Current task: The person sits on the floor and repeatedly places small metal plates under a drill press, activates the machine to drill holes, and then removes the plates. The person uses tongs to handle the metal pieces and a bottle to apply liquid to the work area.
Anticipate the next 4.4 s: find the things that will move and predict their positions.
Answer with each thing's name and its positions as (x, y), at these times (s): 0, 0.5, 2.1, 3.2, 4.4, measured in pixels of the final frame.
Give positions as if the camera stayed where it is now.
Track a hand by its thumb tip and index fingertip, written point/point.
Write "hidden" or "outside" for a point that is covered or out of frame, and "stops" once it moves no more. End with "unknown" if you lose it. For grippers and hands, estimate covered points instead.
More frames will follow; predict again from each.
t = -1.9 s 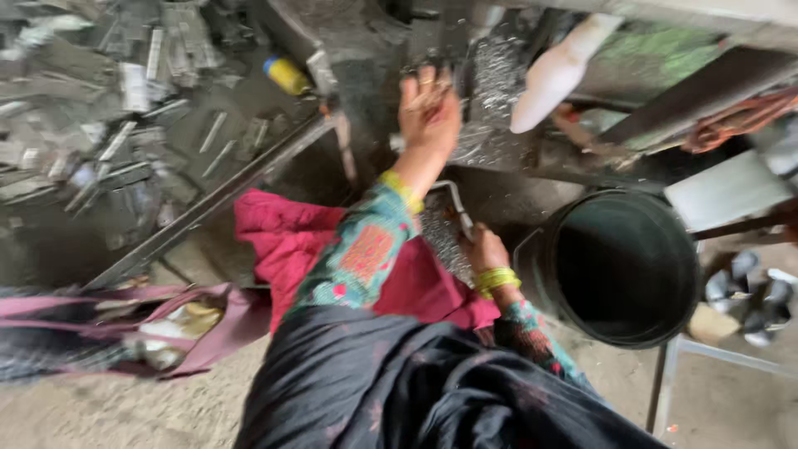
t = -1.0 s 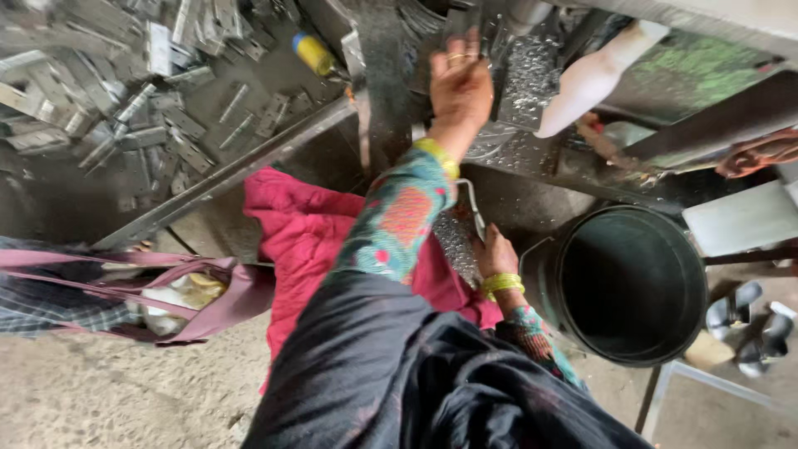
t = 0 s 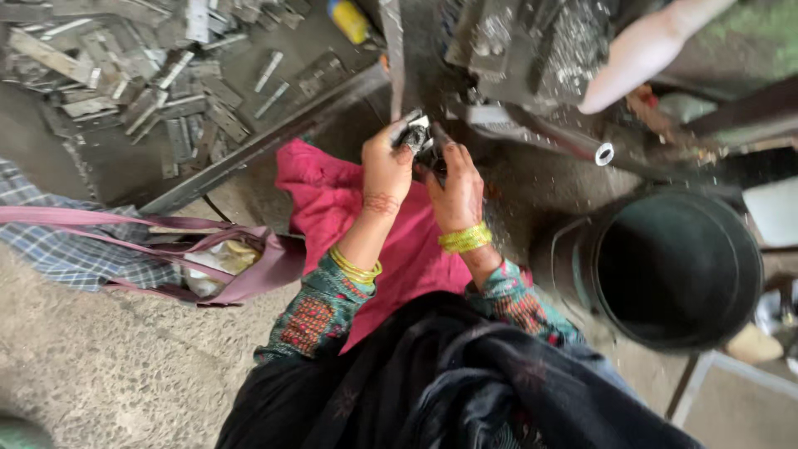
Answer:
bent metal drill press lever: (549, 130) (549, 130) (514, 182) (503, 194) (523, 155)
small bunch of steel hinges: (415, 135) (455, 91) (506, 5) outside (501, 46)
left hand: (408, 136)/(414, 114) (463, 105)/(473, 93) (497, 28)/outside (518, 43)/(521, 17) (486, 73)/(492, 44)
right hand: (436, 171)/(444, 137) (519, 135)/(531, 114) (516, 206)/(531, 204) (501, 220)/(519, 210) (526, 171)/(545, 157)

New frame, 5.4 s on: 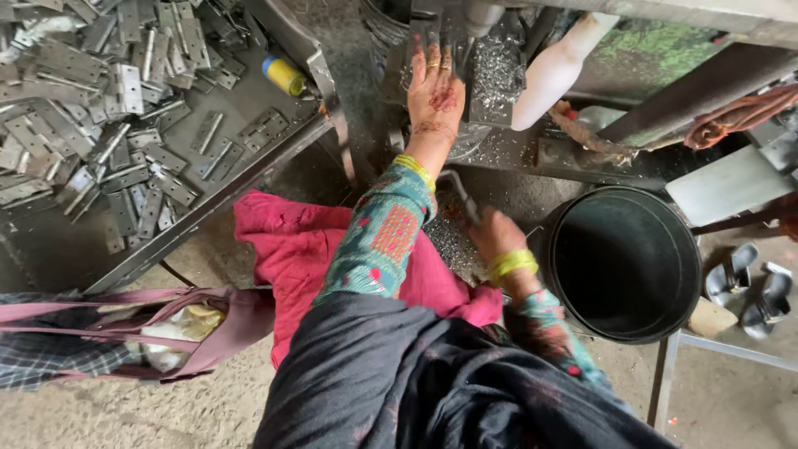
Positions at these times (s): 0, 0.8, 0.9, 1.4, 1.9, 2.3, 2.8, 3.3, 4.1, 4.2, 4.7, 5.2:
bent metal drill press lever: (466, 202) (467, 200) (469, 187) (473, 172) (473, 177) (477, 179) (468, 191) (467, 202) (468, 198) (470, 182) (474, 185) (468, 176)
small bunch of steel hinges: (436, 40) (410, 109) (340, 138) hidden hidden hidden hidden hidden hidden hidden hidden hidden
small stack of steel hinges: (262, 128) (262, 128) (262, 128) (265, 121) (271, 112) (452, 102) (436, 72) (442, 53) (430, 40) (435, 69) (444, 82) (439, 88)
left hand: (443, 80)/(441, 53) (404, 117)/(395, 92) (334, 136)/(320, 115) (262, 124)/(234, 101) (284, 119)/(283, 102) (462, 127)/(465, 108) (447, 104)/(441, 91) (424, 75)/(418, 53) (447, 91)/(443, 85) (441, 121)/(439, 102) (449, 115)/(442, 117) (442, 126)/(442, 117)
right hand: (468, 227)/(482, 223) (472, 230)/(491, 222) (481, 211)/(502, 195) (490, 180)/(503, 168) (488, 176)/(501, 168) (485, 185)/(494, 174) (474, 213)/(491, 207) (465, 228)/(483, 229) (478, 219)/(498, 198) (489, 192)/(513, 168) (493, 180)/(511, 159) (487, 183)/(499, 174)

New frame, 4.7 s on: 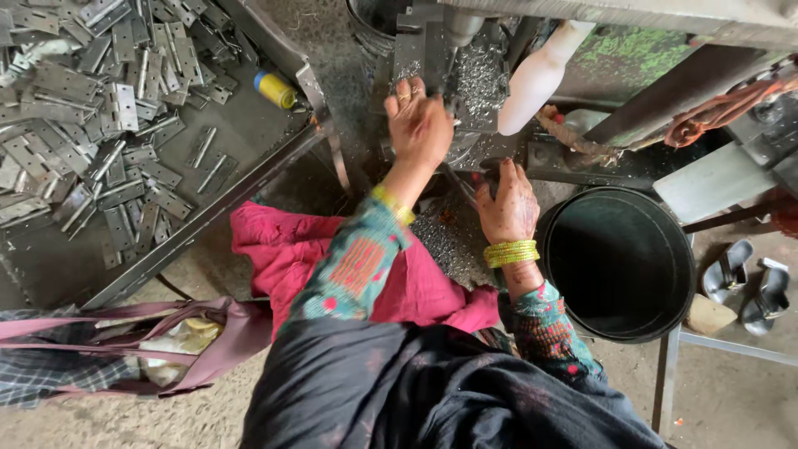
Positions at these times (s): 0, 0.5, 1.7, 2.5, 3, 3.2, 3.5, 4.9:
bent metal drill press lever: (464, 188) (457, 180) (456, 217) (460, 193) (461, 197) (462, 200) (454, 217) (476, 161)
small stack of steel hinges: (430, 90) (425, 96) (420, 68) (420, 60) (420, 56) (419, 49) (415, 47) hidden
steel hinge with holes: (202, 145) (202, 145) (202, 145) (202, 145) (202, 145) (202, 145) (202, 145) (381, 185)
left hand: (437, 122)/(431, 124) (431, 133)/(431, 124) (436, 98)/(430, 75) (434, 106)/(432, 91) (432, 94)/(433, 86) (434, 87)/(431, 82) (436, 79)/(432, 59) (371, 185)/(373, 172)
right hand: (482, 183)/(499, 162) (476, 186)/(487, 177) (458, 239)/(472, 235) (467, 212)/(482, 204) (464, 214)/(479, 203) (467, 224)/(481, 214) (455, 241)/(470, 243) (395, 197)/(388, 182)

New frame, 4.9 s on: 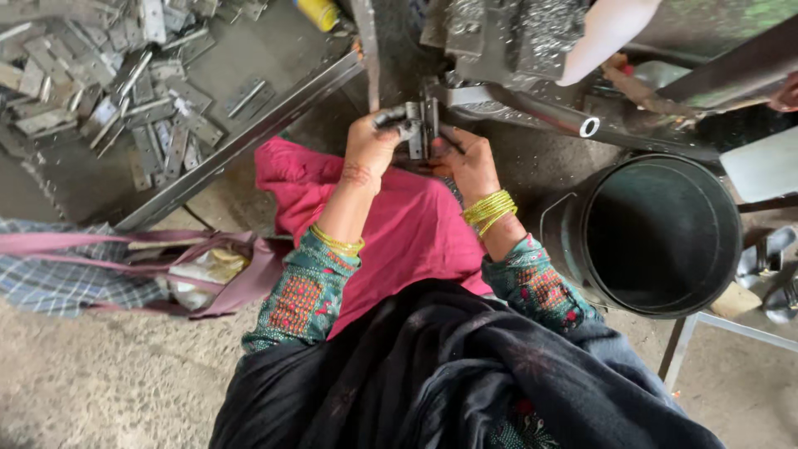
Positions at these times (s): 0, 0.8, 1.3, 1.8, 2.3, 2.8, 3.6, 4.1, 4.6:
bent metal drill press lever: (530, 109) (511, 132) (496, 164) (498, 160) (501, 155) (511, 140) (511, 127) (499, 161) (494, 168)
steel hinge with holes: (420, 127) (482, 9) (485, 2) outside outside outside (475, 29) outside outside
left hand: (410, 126)/(413, 112) (484, 43)/(482, 13) (456, 24)/(462, 1) outside outside (499, 50)/(490, 27) (481, 51)/(481, 25) (496, 37)/(493, 10) (489, 15)/outside
right hand: (435, 142)/(428, 124) (526, 150)/(532, 149) (499, 187)/(516, 187) (502, 188)/(515, 183) (501, 187)/(516, 189) (527, 151)/(556, 129) (525, 131)/(547, 111) (496, 185)/(517, 174) (493, 192)/(512, 184)

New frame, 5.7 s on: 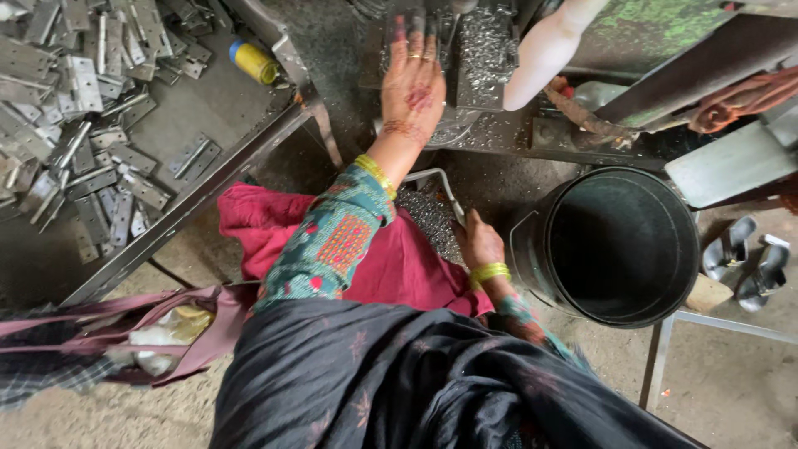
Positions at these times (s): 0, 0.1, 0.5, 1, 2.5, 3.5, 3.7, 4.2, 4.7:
bent metal drill press lever: (451, 200) (449, 197) (454, 199) (479, 169) (454, 195) (452, 198) (460, 187) (467, 153) (458, 156)
steel hinge with holes: (193, 158) (193, 158) (193, 158) (181, 148) (421, 46) (409, 10) (408, 4) (432, 47) (425, 84)
left hand: (428, 65)/(425, 38) (420, 71)/(419, 48) (436, 43)/(430, 27) (139, 155)/(134, 128) (429, 81)/(426, 68) (416, 38)/(406, 15) (431, 55)/(429, 43) (436, 84)/(444, 60) (416, 103)/(423, 81)
right hand: (454, 222)/(470, 219) (451, 222)/(466, 220) (457, 222)/(474, 208) (500, 149)/(525, 135) (450, 216)/(473, 213) (457, 223)/(470, 220) (459, 210)/(484, 195) (476, 147)/(500, 128) (472, 150)/(493, 134)

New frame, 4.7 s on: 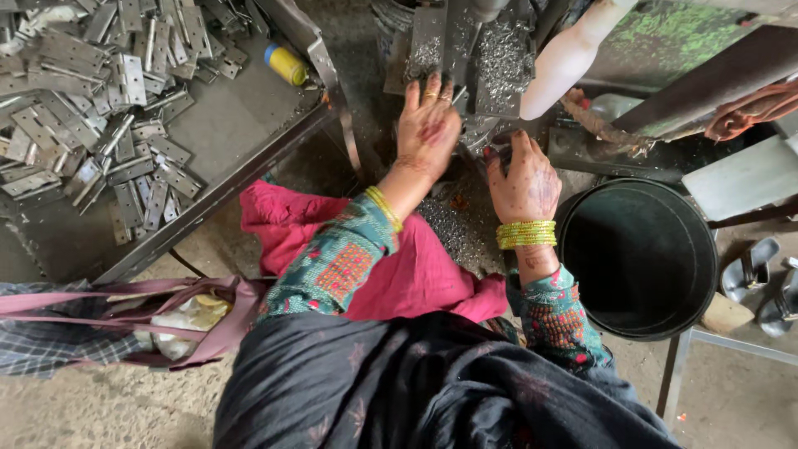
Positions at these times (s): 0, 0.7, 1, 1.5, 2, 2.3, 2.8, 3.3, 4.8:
bent metal drill press lever: (476, 158) (469, 204) (475, 186) (467, 196) (474, 174) (476, 181) (476, 178) (493, 163) (489, 133)
steel hinge with holes: (446, 90) (438, 46) (438, 30) (442, 29) (438, 26) (443, 28) (422, 94) (284, 181) hidden
left hand: (437, 109)/(444, 89) (450, 82)/(452, 58) (432, 43)/(427, 11) (417, 52)/(425, 25) (459, 64)/(453, 43) (457, 68)/(456, 61) (434, 132)/(428, 94) (293, 194)/(279, 171) (213, 150)/(168, 141)
right hand: (490, 153)/(512, 139) (465, 227)/(482, 222) (479, 213)/(495, 213) (470, 219)/(485, 220) (481, 195)/(500, 175) (482, 205)/(500, 181) (491, 195)/(513, 177) (510, 162)/(521, 155) (534, 116)/(526, 101)

